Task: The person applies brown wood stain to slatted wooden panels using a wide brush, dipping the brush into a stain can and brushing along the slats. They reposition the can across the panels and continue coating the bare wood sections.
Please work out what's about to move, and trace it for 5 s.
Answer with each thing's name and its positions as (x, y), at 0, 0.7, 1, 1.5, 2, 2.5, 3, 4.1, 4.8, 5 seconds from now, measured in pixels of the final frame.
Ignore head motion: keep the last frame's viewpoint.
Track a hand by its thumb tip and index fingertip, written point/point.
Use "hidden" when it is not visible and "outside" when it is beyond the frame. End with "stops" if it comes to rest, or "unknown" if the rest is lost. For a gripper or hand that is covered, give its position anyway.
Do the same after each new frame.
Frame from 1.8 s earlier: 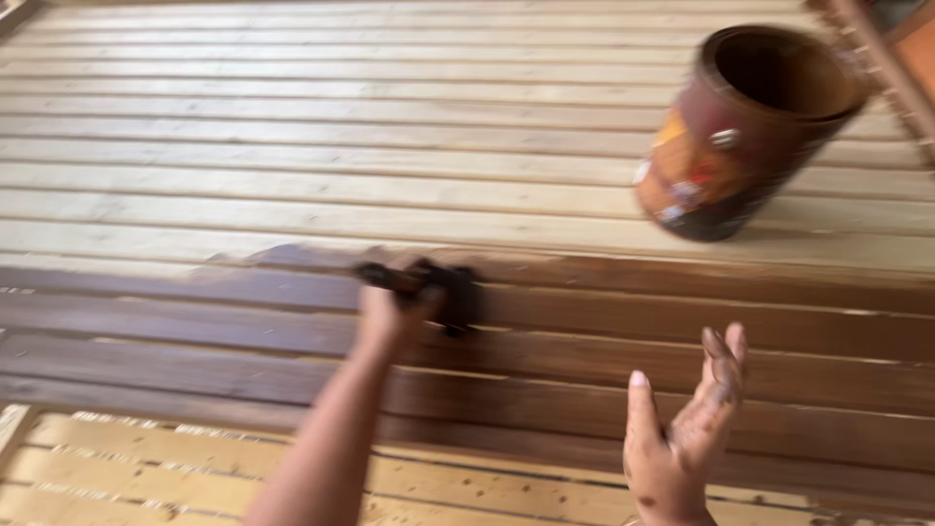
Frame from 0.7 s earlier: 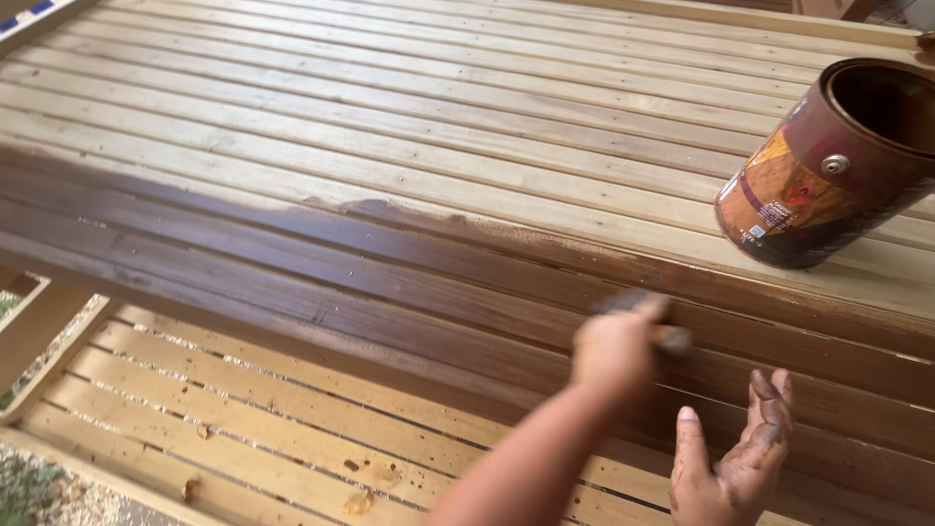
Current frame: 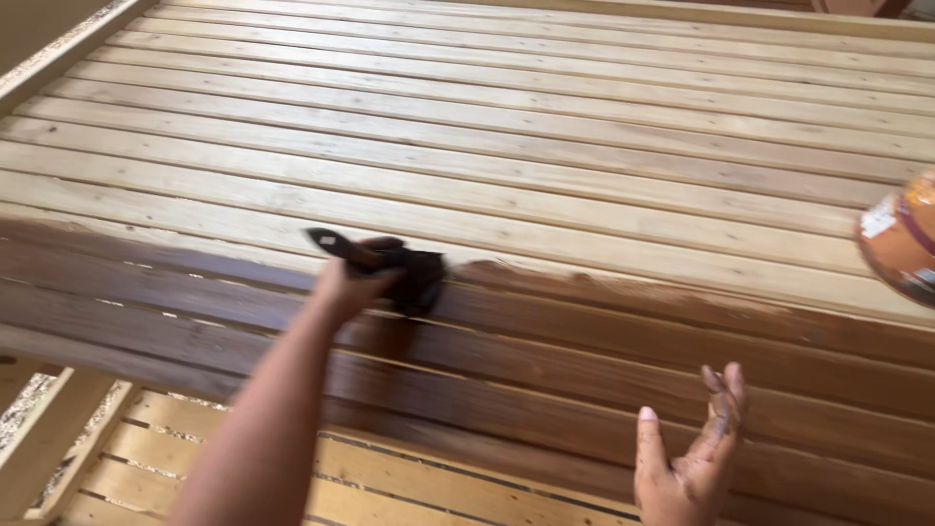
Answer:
paintbrush bundled with a dark stained rag: (389, 269) (335, 250) (521, 281) (325, 248) (541, 287) (229, 229) (561, 305) (462, 259) (634, 310) (607, 302)
open brown wood stain can with orange label: (909, 234) (909, 234) (909, 234) (909, 234) (909, 234) (909, 234) (909, 234) outside (608, 318) (584, 313)
left hand: (404, 274)/(399, 241) (341, 255)/(361, 228) (521, 299)/(537, 268) (336, 257)/(348, 237) (546, 309)/(566, 279) (253, 239)/(249, 217) (564, 334)/(575, 302) (438, 239)/(439, 231) (626, 339)/(614, 320) (587, 333)/(584, 318)
right hand: (647, 411)/(717, 380) (618, 391)/(678, 357) (604, 391)/(661, 353) (607, 396)/(666, 359) (581, 376)/(636, 333) (601, 389)/(662, 351) (732, 401)/(819, 365) (906, 272)/outside (577, 447)/(660, 409) (546, 446)/(614, 408)

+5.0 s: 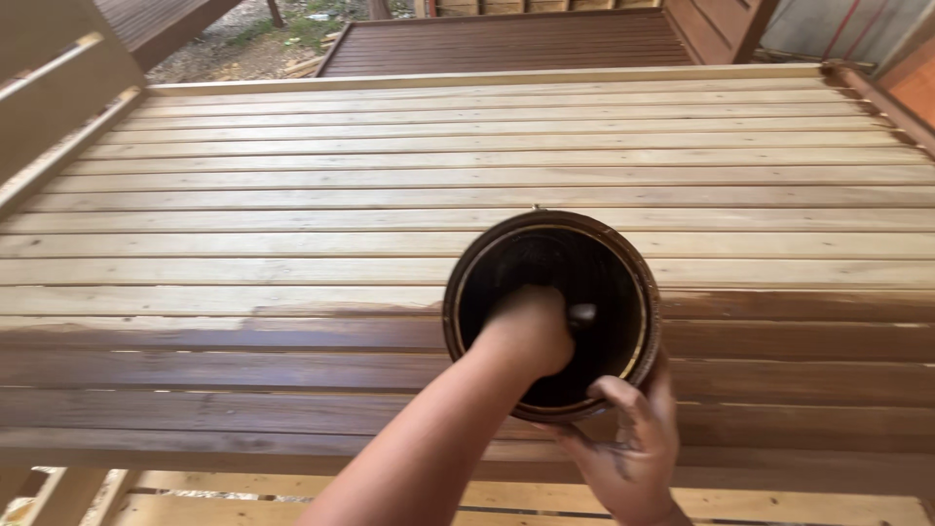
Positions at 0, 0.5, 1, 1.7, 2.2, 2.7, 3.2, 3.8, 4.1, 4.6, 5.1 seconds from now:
paintbrush bundled with a dark stained rag: (570, 310) (460, 215) (363, 219) (284, 331) (113, 316) (239, 313) (358, 338) (243, 335) (242, 330) (161, 307) (107, 303)
open brown wood stain can with orange label: (552, 316) (479, 233) (468, 182) (461, 189) stops
left hand: (559, 337)/(555, 326) (481, 208)/(477, 207) (329, 229)/(331, 223) (282, 321)/(278, 316) (123, 313)/(120, 293) (251, 322)/(255, 326) (355, 359)/(364, 359) (229, 354)/(240, 345) (242, 342)/(253, 336) (158, 317)/(178, 309) (115, 282)/(108, 301)
right hand: (542, 424)/(586, 379) (466, 327)/(498, 283) (457, 219)/(494, 200) (440, 300)/(502, 235) (414, 382)/(446, 336) (448, 380)/(479, 338) (462, 391)/(493, 351) (406, 388)/(431, 345) (379, 397)/(401, 354) (336, 390)/(355, 347) (354, 389)/(371, 344)

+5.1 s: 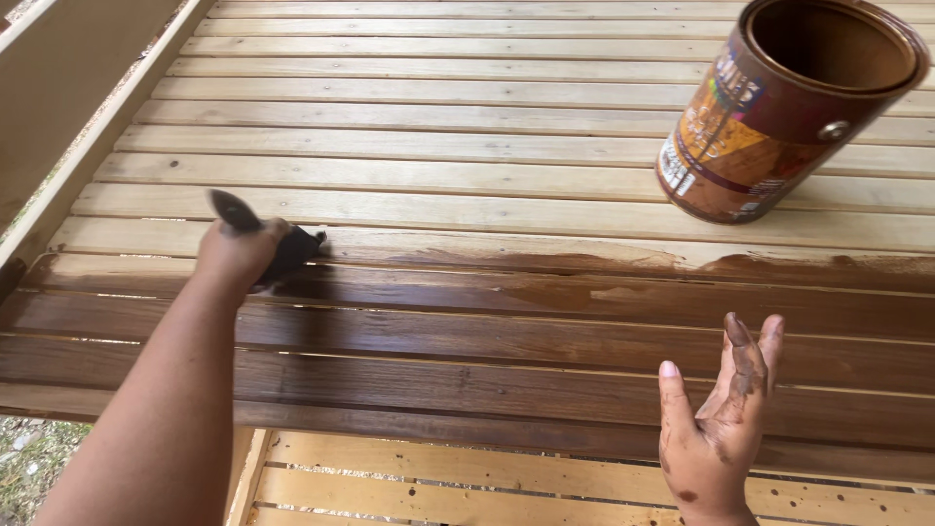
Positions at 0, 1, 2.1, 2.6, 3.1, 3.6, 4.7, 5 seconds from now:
paintbrush bundled with a dark stained rag: (278, 244) (648, 282) (493, 313) (820, 326) (422, 319) (431, 314) (576, 313) (219, 289)
left hand: (288, 220)/(273, 241) (670, 281)/(636, 275) (494, 336)/(505, 294) (836, 379)/(844, 328) (425, 343)/(435, 311) (428, 337)/(449, 310) (577, 339)/(592, 312) (229, 298)/(232, 280)
right hand: (667, 372)/(727, 325) (726, 396)/(793, 357) (742, 406)/(817, 370) (857, 441)/outside (714, 382)/(780, 344) (739, 417)/(822, 387) (678, 394)/(740, 354) (539, 372)/(583, 330)

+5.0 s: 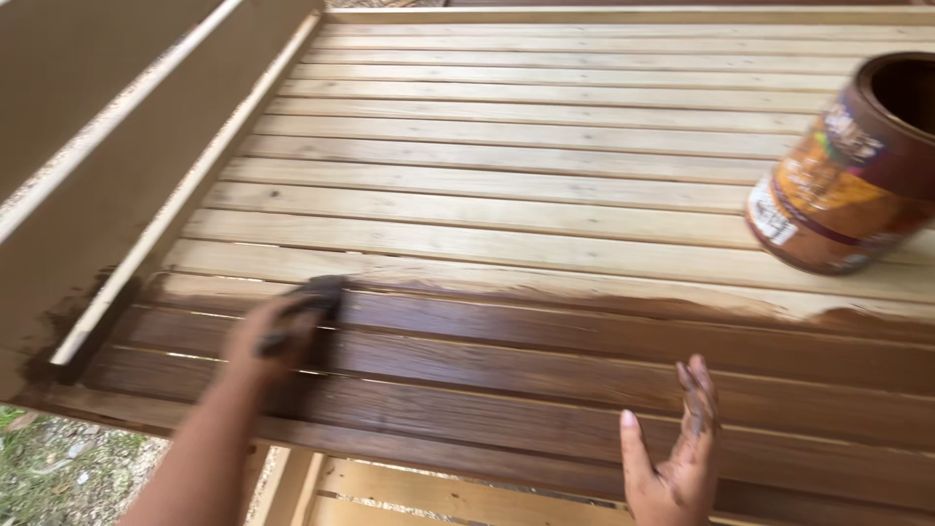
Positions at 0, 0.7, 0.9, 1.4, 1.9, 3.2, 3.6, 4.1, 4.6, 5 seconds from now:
paintbrush bundled with a dark stained rag: (307, 310) (344, 322) (315, 315) (293, 276) (465, 252) (318, 259) (598, 280) (371, 280) (529, 319) (471, 318)
left hand: (316, 319)/(318, 301) (351, 326)/(352, 307) (331, 320)/(324, 303) (309, 280)/(302, 277) (459, 260)/(445, 264) (321, 233)/(310, 245) (596, 288)/(576, 292) (380, 265)/(372, 272) (540, 314)/(525, 316) (464, 318)/(452, 316)
right hand: (629, 415)/(682, 375) (577, 396)/(622, 352) (575, 399)/(620, 355) (573, 396)/(617, 351) (647, 431)/(697, 387) (599, 441)/(656, 406) (632, 455)/(703, 427) (645, 439)/(708, 401) (618, 414)/(666, 370) (602, 416)/(644, 369)

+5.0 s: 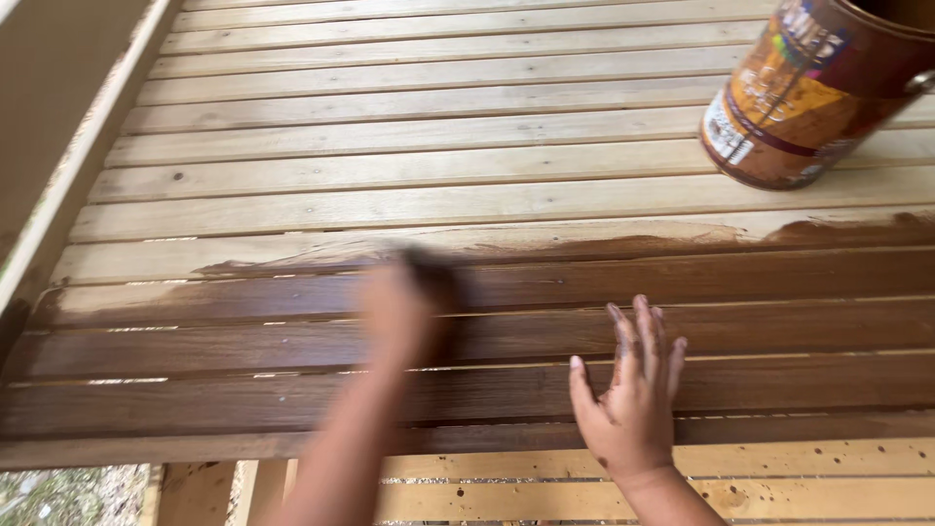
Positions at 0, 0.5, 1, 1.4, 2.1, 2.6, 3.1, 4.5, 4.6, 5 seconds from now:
paintbrush bundled with a dark stained rag: (430, 281) (323, 273) (273, 294) (175, 277) (231, 290) (41, 262) outside (453, 247) (412, 259) (14, 271)
left hand: (423, 282)/(409, 281) (327, 261)/(313, 260) (284, 292)/(266, 290) (180, 289)/(174, 295) (214, 305)/(207, 285) (77, 266)/(62, 252) (40, 249)/(27, 237) (458, 261)/(449, 255) (422, 244)/(415, 221) (48, 248)/(27, 252)
right hand: (576, 363)/(613, 309) (603, 351)/(648, 295) (461, 342)/(484, 282) (468, 341)/(497, 279) (480, 329)/(510, 273) (472, 338)/(498, 279) (440, 351)/(467, 287) (523, 343)/(560, 284) (520, 338)/(557, 283) (491, 346)/(526, 290)

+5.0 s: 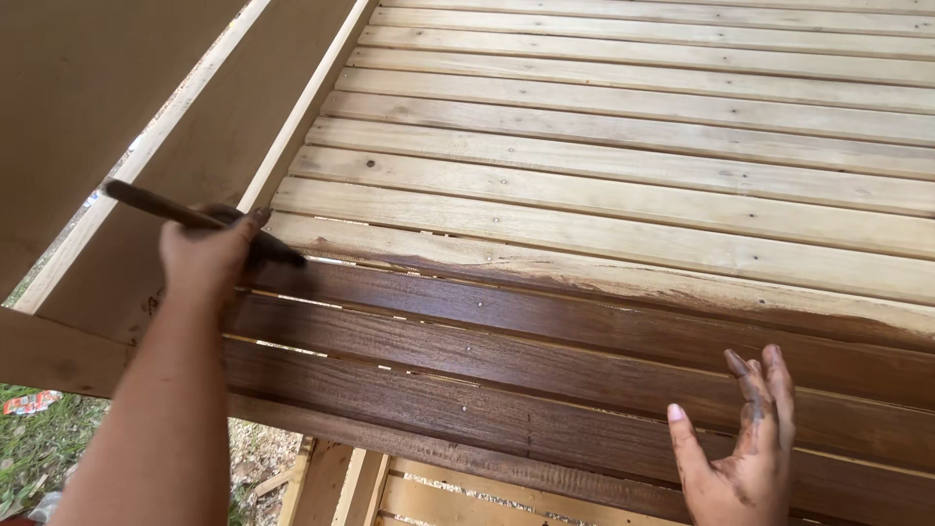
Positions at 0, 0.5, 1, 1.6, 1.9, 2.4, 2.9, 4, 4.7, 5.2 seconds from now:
paintbrush bundled with a dark stained rag: (226, 229) (344, 254) (308, 234) (419, 262) (275, 218) (292, 236) (303, 230) (285, 256) outside (780, 337)
left hand: (258, 215)/(236, 213) (369, 238)/(348, 247) (331, 220)/(305, 225) (437, 253)/(416, 262) (284, 209)/(262, 206) (312, 218)/(286, 219) (296, 236)/(287, 223) (304, 247)/(278, 248) outside (805, 355)/(769, 316)
right hand: (676, 407)/(737, 358) (668, 394)/(725, 344) (656, 391)/(710, 340) (635, 386)/(681, 330) (638, 389)/(691, 333) (626, 391)/(674, 334) (658, 403)/(716, 349) (698, 465)/(781, 415) outside outside

